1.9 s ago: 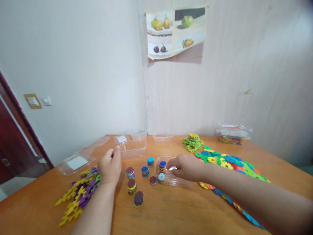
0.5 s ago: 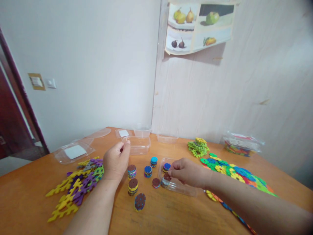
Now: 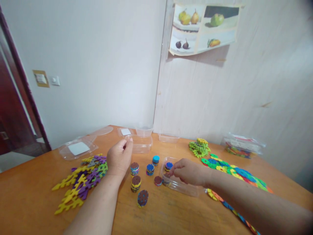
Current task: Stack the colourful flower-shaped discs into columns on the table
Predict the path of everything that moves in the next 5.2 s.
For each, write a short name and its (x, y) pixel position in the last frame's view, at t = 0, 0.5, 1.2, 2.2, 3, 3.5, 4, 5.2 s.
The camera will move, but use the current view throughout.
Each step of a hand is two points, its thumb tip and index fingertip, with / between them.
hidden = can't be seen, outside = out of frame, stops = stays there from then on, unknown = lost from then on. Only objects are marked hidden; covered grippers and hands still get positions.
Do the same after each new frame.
brown flower disc: (158, 180) (158, 180) (158, 180) (172, 159) (165, 167) (165, 167) (165, 167) hidden
pink flower disc: hidden hidden hidden (157, 181) (157, 181) (157, 181) (170, 158) (165, 166)
right hand: (174, 175)/(175, 181) (178, 179)/(182, 181) (161, 186)/(160, 186) (171, 162)/(173, 160) (167, 169)/(167, 170) (158, 183)/(163, 188) (169, 162)/(171, 161) (158, 186)/(159, 183)

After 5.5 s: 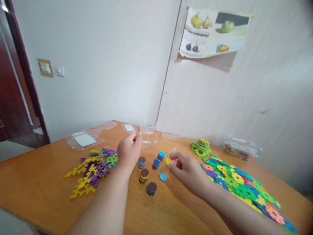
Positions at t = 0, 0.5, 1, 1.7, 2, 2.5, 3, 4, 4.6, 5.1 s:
light blue flower disc: (163, 176) (163, 176) (163, 176) (163, 176) (163, 176) (162, 176) (174, 157) (171, 159) (171, 159) hidden
blue flower disc: hidden hidden hidden hidden hidden hidden (162, 178) (162, 177) (175, 155) (171, 158)
right hand: (171, 166)/(169, 162) (174, 158)/(176, 162) (177, 159)/(178, 164) (175, 163)/(172, 164) (167, 182)/(168, 182) (166, 178)/(167, 179) (176, 160)/(178, 162) (165, 180)/(166, 183) (177, 158)/(178, 159) (174, 163)/(173, 164)

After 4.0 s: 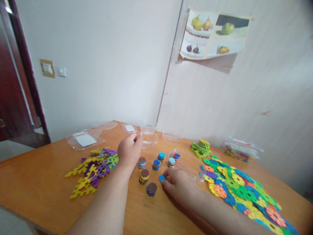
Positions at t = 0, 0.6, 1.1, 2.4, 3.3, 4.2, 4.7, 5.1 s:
blue flower disc: (162, 178) (176, 156) (172, 158) (172, 158) hidden hidden hidden hidden
pink flower disc: hidden (162, 178) (162, 178) (171, 164) (171, 156) stops
right hand: (166, 181)/(166, 184) (177, 159)/(178, 160) (174, 164)/(173, 165) (173, 164)/(177, 166) (182, 156)/(183, 160) (189, 186)/(180, 179) (174, 182)/(172, 183) (190, 202)/(187, 208)

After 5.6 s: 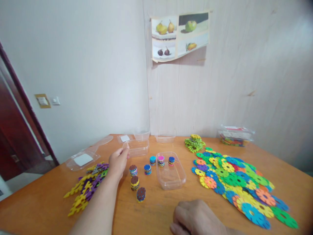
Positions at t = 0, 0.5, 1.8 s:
right hand: (177, 227)/(180, 231) (178, 216)/(183, 221) (176, 212)/(178, 218)

